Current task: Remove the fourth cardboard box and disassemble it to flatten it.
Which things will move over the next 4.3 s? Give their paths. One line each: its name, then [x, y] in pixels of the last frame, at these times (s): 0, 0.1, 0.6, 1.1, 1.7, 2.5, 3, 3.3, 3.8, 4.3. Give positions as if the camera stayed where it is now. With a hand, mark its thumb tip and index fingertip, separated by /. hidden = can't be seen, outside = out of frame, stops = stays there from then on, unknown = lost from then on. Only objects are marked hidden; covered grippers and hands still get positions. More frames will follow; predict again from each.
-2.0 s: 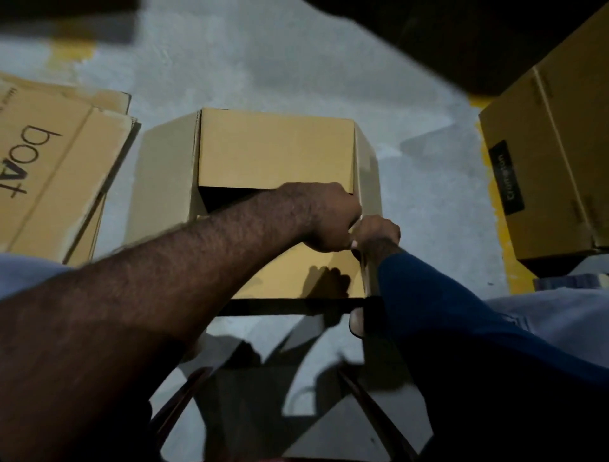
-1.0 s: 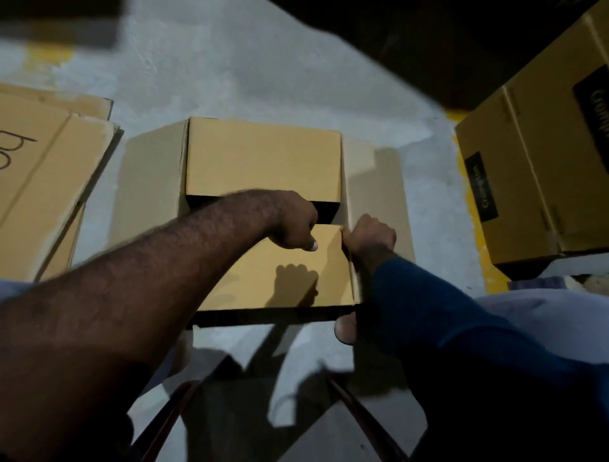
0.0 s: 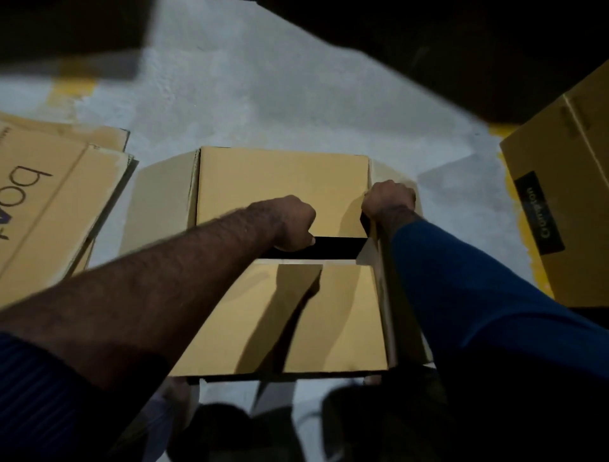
brown cardboard box with flaps: [290, 252] [292, 255] [282, 251] [279, 248] [286, 250] [284, 248] [285, 248] [292, 247] [285, 259] [269, 290]
left hand: [314, 238]/[302, 227] [306, 234]/[301, 216] [264, 234]/[291, 198] [207, 98]/[218, 60] [249, 154]/[252, 150] [215, 153]/[217, 147] [222, 152]/[224, 145] [268, 149]/[270, 148] [268, 186]/[266, 172] [212, 270]/[198, 277]
right hand: [371, 198]/[383, 204] [371, 206]/[380, 200] [332, 181]/[334, 200] [282, 155]/[279, 118] [304, 155]/[303, 150] [340, 162]/[336, 153] [342, 160]/[340, 156] [294, 154]/[292, 151] [270, 227]/[287, 240] [279, 265]/[306, 276]

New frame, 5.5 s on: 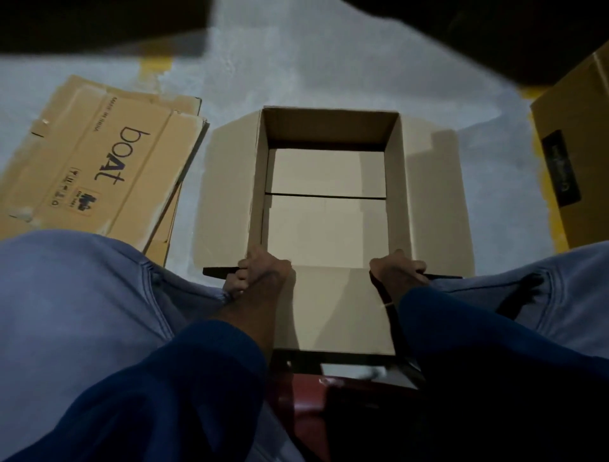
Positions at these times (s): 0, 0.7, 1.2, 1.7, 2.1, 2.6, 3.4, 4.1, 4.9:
brown cardboard box with flaps: [329, 195] [333, 156] stops
left hand: [287, 263]/[254, 261] [293, 236]/[294, 234] [299, 232]/[298, 232] [348, 231]/[349, 228] [350, 228]/[352, 231] [279, 235]/[276, 234] [326, 229]/[321, 228] [308, 222]/[298, 209] [251, 201]/[264, 207]
right hand: [376, 267]/[392, 265] [344, 235]/[346, 239] [340, 230]/[341, 232] [383, 236]/[382, 231] [383, 237]/[382, 230] [315, 237]/[312, 230] [392, 228]/[401, 223] [401, 226]/[426, 225] [258, 210]/[268, 223]

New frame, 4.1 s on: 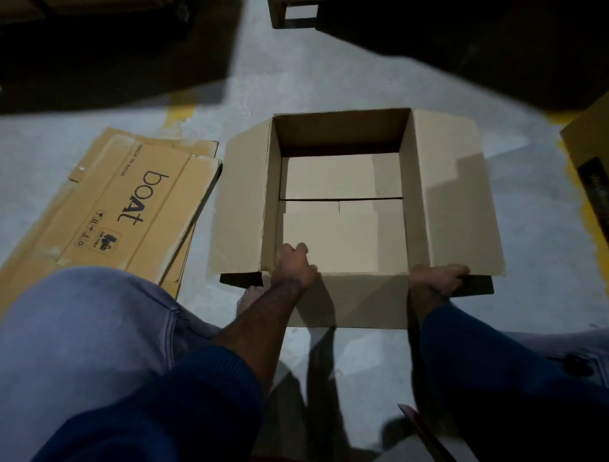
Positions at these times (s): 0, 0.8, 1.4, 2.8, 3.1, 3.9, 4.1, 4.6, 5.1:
brown cardboard box with flaps: [344, 195] [341, 194] [358, 187] [128, 56] [228, 18] [421, 179] [418, 184] [422, 187] [422, 193]
left hand: [314, 266]/[304, 251] [254, 245]/[269, 249] [268, 228]/[270, 253] [0, 133]/[60, 129] [188, 28]/[216, 39] [495, 212]/[472, 241] [431, 211]/[430, 233] [331, 200]/[336, 208] [321, 195]/[321, 209]
right hand: [417, 269]/[446, 267] [261, 254]/[272, 266] [297, 223]/[312, 233] [227, 110]/[222, 128] [365, 104]/[351, 102] [535, 186]/[524, 196] [509, 182]/[526, 204] [524, 233]/[539, 215] [526, 247]/[530, 225]

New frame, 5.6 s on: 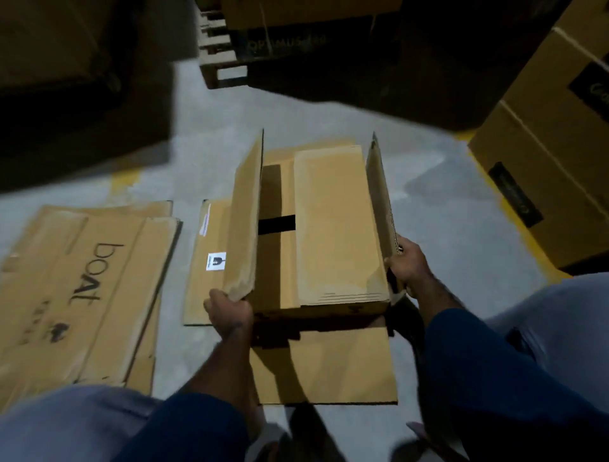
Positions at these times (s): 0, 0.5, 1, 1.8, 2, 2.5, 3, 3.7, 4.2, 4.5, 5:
brown cardboard box with flaps: [304, 238] [299, 243] [293, 244] [294, 242] [294, 240] [296, 238] [294, 234] [280, 238] [282, 240] [281, 239] [279, 225]
left hand: [241, 302]/[231, 299] [257, 304]/[242, 299] [191, 306]/[166, 332] [232, 258]/[220, 271] [234, 257]/[224, 266] [233, 249]/[220, 257] [230, 231]/[222, 236] [197, 199]/[199, 212] [167, 188]/[192, 190] [145, 201]/[173, 194] [176, 195]/[202, 205]
right hand: [382, 263]/[382, 237] [381, 271]/[390, 254] [254, 296]/[244, 292] [256, 282]/[248, 278] [250, 267]/[242, 263] [245, 261]/[236, 259] [242, 230]/[236, 228] [220, 205]/[231, 207] [222, 204]/[233, 205] [215, 217]/[235, 218] [222, 218]/[238, 223]

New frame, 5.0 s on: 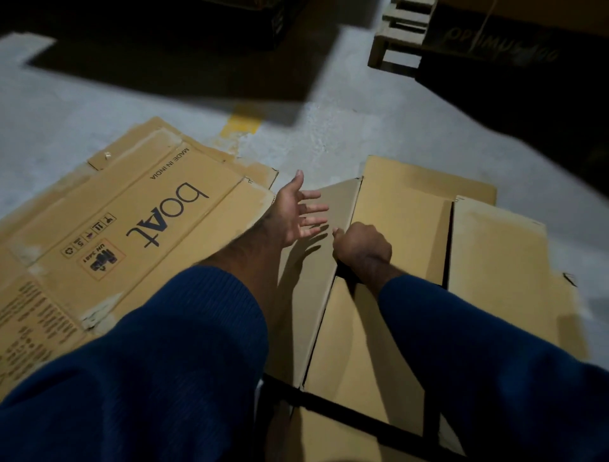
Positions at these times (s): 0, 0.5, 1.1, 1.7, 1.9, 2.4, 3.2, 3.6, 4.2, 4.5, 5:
brown cardboard box with flaps: [409, 276] [429, 315] [522, 376] [507, 299] [499, 296] [470, 304] [472, 303] [470, 296] [438, 306] [432, 303] [431, 305]
left hand: [305, 174]/[325, 200] [369, 305]/[357, 288] outside outside/[581, 442] outside outside/[558, 402] [582, 448]/[528, 404] [549, 398]/[508, 383] [537, 295]/[523, 277] [502, 294]/[497, 278] [480, 290]/[486, 267]
right hand: [339, 228]/[352, 242] [402, 372]/[412, 359] outside outside [577, 454]/outside [565, 423]/[585, 439] outside [580, 413]/[604, 447] [559, 268]/[566, 283] [550, 252]/[569, 271] [549, 259]/[553, 269]

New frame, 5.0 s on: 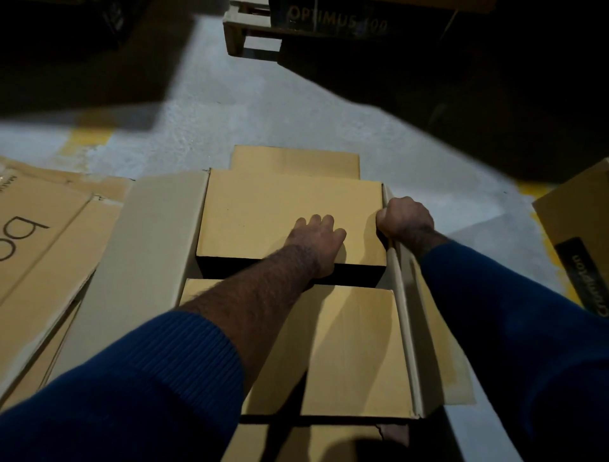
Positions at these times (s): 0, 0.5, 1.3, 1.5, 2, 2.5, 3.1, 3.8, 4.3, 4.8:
brown cardboard box with flaps: [297, 281] [305, 279] [278, 363] [279, 424] [289, 335] [288, 306] [288, 308] [290, 307] [292, 306] [287, 305]
left hand: [328, 256]/[332, 233] [318, 248]/[311, 243] [241, 389]/[236, 337] [237, 453]/outside outside [245, 429]/[242, 407] [254, 423]/[247, 423] [198, 436]/[194, 423] [257, 434]/[258, 413] [259, 434]/[258, 416]
right hand: [387, 212]/[394, 219] [349, 213]/[364, 227] [299, 350]/[312, 352] outside/[311, 459] outside [274, 417]/[271, 412] [264, 418]/[263, 423] [354, 432]/[358, 432] [391, 450]/[383, 435] [391, 428]/[385, 421]

